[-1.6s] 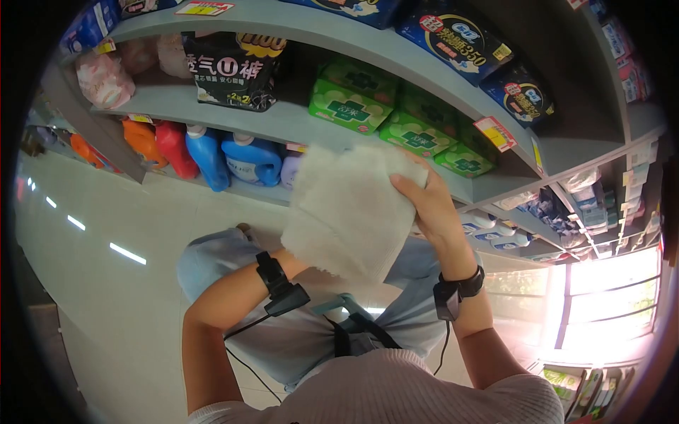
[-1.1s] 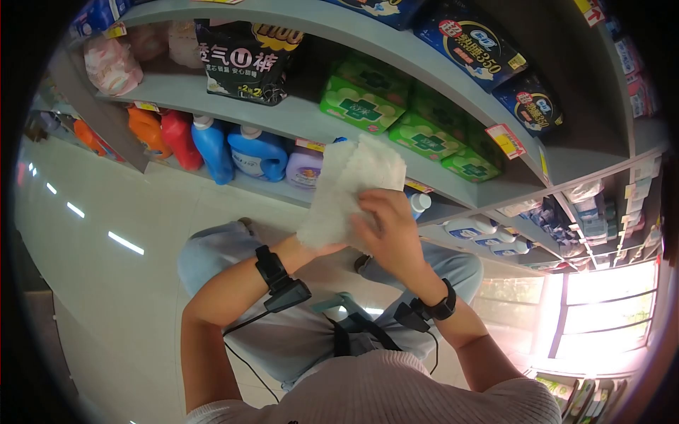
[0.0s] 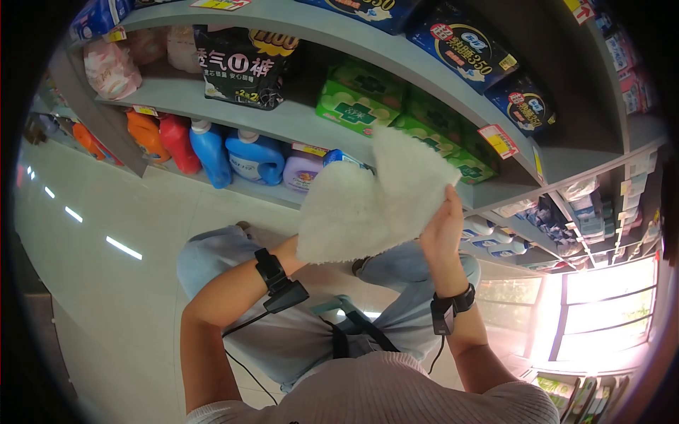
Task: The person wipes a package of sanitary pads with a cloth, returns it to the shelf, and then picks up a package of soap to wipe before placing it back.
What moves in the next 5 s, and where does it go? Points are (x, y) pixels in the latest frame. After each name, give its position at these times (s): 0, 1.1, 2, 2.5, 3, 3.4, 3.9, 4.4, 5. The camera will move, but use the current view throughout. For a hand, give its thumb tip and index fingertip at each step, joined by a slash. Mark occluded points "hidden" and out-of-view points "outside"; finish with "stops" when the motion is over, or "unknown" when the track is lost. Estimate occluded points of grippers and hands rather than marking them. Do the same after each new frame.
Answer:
white cloth: (373, 201) (342, 193) (340, 193) (339, 191) (351, 208) (355, 208) (372, 159) (341, 217) (373, 195)
blue sanitary pad package: (348, 175) hidden hidden hidden (361, 176) (357, 178) (365, 235) (360, 179) (349, 211)
left hand: (357, 204)/(371, 189) (353, 197)/(369, 187) (351, 196)/(365, 187) (333, 177)/(357, 170) (361, 196)/(382, 188) (355, 200)/(373, 199) (352, 211)/(382, 228) (349, 211)/(376, 205) (331, 186)/(370, 193)
right hand: (450, 188)/(438, 171) (397, 216)/(399, 190) (385, 224)/(387, 207) (391, 249)/(396, 243) (392, 240)/(380, 219) (396, 209)/(392, 191) (392, 155)/(390, 128) (374, 269)/(356, 251) (403, 201)/(402, 179)

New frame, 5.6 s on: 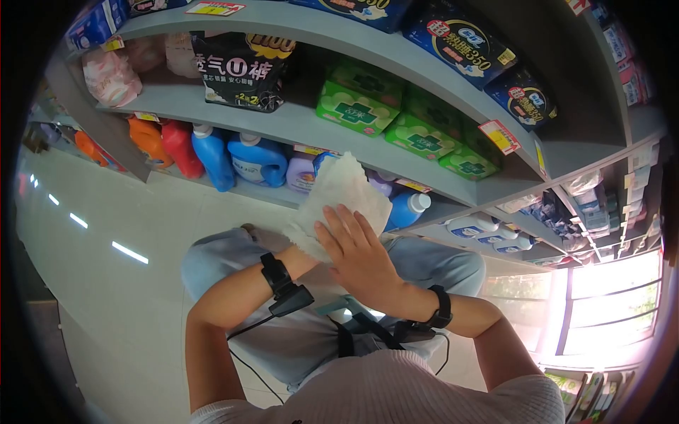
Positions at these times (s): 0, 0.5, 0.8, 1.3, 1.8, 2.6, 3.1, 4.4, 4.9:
white cloth: (342, 204) (336, 209) (351, 218) (405, 171) (341, 220) (349, 193) (365, 232) (531, 238) (556, 236)
blue sanitary pad package: (337, 185) (328, 186) (342, 194) (353, 212) (344, 185) (351, 209) (368, 196) (553, 87) outside
left hand: (331, 231)/(354, 222) (327, 232)/(355, 222) (329, 195)/(363, 194) (332, 197)/(372, 206) (348, 233)/(369, 227) (332, 192)/(367, 194) (337, 194)/(373, 207) (512, 104)/(554, 43) outside
right hand: (338, 264)/(325, 227) (346, 263)/(335, 238) (382, 225)/(378, 210) (415, 150)/(427, 143) (367, 270)/(345, 260) (372, 184)/(372, 147) (369, 264)/(351, 241) (552, 238)/(532, 221) (572, 237)/(559, 221)

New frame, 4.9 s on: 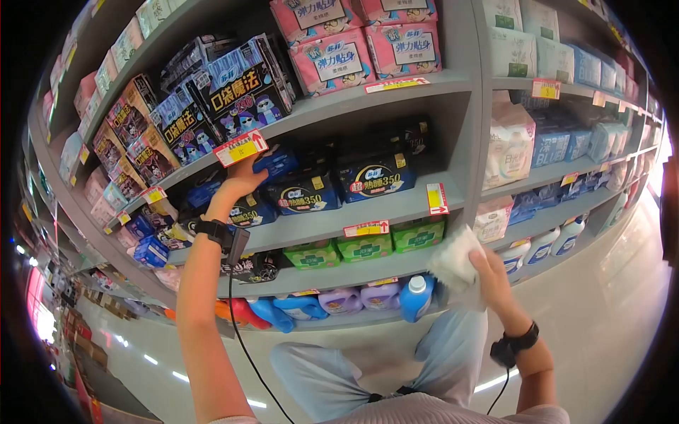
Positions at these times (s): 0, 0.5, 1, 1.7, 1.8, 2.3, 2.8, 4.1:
white cloth: (458, 265) (425, 151) (421, 151) (399, 182) (396, 179) (383, 177) (345, 301) (382, 299)
blue sanitary pad package: (272, 165) (270, 165) (270, 165) (258, 171) (258, 171) (258, 171) (258, 171) hidden
green package with cross logo: (313, 255) (313, 255) (313, 255) (313, 255) (313, 255) (313, 255) (313, 255) (362, 321)
left hand: (265, 173)/(265, 146) (274, 178)/(270, 151) (277, 178)/(271, 151) (312, 208)/(303, 168) (317, 209)/(309, 170) (276, 226)/(272, 213) (303, 270)/(284, 254) (351, 328)/(344, 305)
right hand: (477, 252)/(464, 245) (409, 132)/(409, 133) (402, 126)/(400, 133) (397, 185)/(402, 147) (393, 185)/(396, 150) (385, 185)/(392, 124) (342, 299)/(347, 273) (379, 297)/(384, 288)

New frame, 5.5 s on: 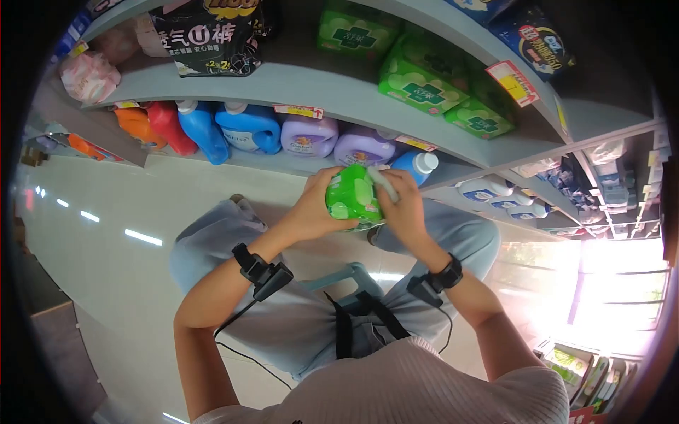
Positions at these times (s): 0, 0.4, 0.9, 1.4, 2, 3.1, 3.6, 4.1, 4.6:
white cloth: (383, 184) (402, 189) (365, 210) (412, 160) (360, 209) (358, 211) (447, 189) (430, 197) (419, 207)
green package with cross logo: (354, 195) (367, 188) (374, 188) (357, 192) (350, 181) (365, 171) (372, 164) (272, 54) (263, 46)
left hand: (356, 223)/(345, 169) (365, 222)/(354, 161) (360, 222)/(346, 162) (337, 172)/(337, 160) (316, 155)/(332, 158) (320, 163)/(355, 170) (327, 162)/(352, 163) (295, 90)/(248, 53) (286, 71)/(242, 39)
right hand: (382, 191)/(380, 175) (402, 206)/(398, 184) (367, 228)/(361, 200) (407, 189)/(408, 161) (351, 238)/(328, 218) (356, 239)/(332, 218) (470, 191)/(473, 163) (454, 193)/(451, 168) (436, 181)/(432, 166)

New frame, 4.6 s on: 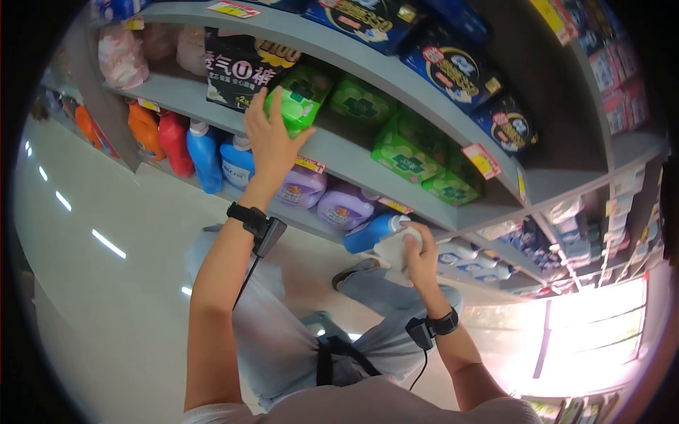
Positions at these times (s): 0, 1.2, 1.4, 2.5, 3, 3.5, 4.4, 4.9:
white cloth: (397, 254) (351, 129) (365, 147) (377, 204) (416, 189) (376, 219) (424, 178) (373, 222)
green package with cross logo: (360, 104) (339, 105) (346, 124) (360, 201) (364, 209) (364, 197) (366, 203) (369, 184)
left hand: (310, 126)/(286, 89) (299, 137)/(306, 114) (310, 144)/(308, 113) (343, 236)/(334, 182) (341, 239)/(340, 185) (347, 234)/(335, 177) (334, 205)/(352, 204) (333, 202)/(366, 214)
right hand: (412, 234)/(410, 222) (355, 94)/(359, 91) (375, 122)/(376, 116) (379, 221)/(390, 190) (416, 200)/(418, 181) (361, 247)/(350, 218) (429, 203)/(423, 177) (354, 252)/(342, 223)

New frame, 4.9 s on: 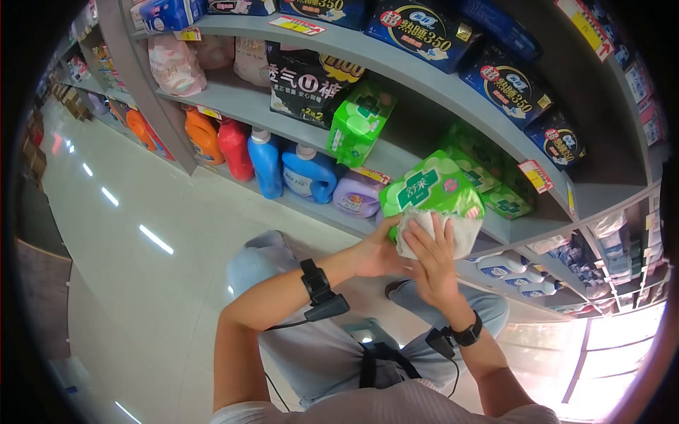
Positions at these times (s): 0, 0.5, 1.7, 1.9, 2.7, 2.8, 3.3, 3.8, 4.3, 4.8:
white cloth: (437, 233) (404, 261) (450, 203) (441, 193) (429, 170) (423, 172) (437, 166) (437, 152) (437, 137) (437, 124)
green package with cross logo: (361, 123) (361, 123) (361, 123) (361, 123) (355, 120) (355, 119) (355, 114) (360, 136) (357, 145) (386, 156)
green package with cross logo: (432, 196) (436, 198) (415, 177) (411, 173) (398, 149) (393, 152) (405, 144) (413, 130) (398, 98) (405, 108)
left hand: (401, 213)/(430, 226) (399, 209)/(425, 224) (408, 217)/(381, 175) (406, 207)/(383, 165) (362, 155)/(324, 122) (361, 151)/(322, 118) (361, 143)/(326, 115) (357, 169)/(323, 135) (346, 166)/(321, 141) (381, 179)/(353, 146)
right hand: (418, 261)/(409, 234) (396, 279)/(377, 265) (441, 212)/(452, 159) (437, 200)/(433, 144) (429, 166)/(433, 135) (420, 168)/(425, 132) (432, 164)/(433, 125) (432, 133)/(432, 106) (429, 116)/(428, 102) (443, 122)/(450, 108)

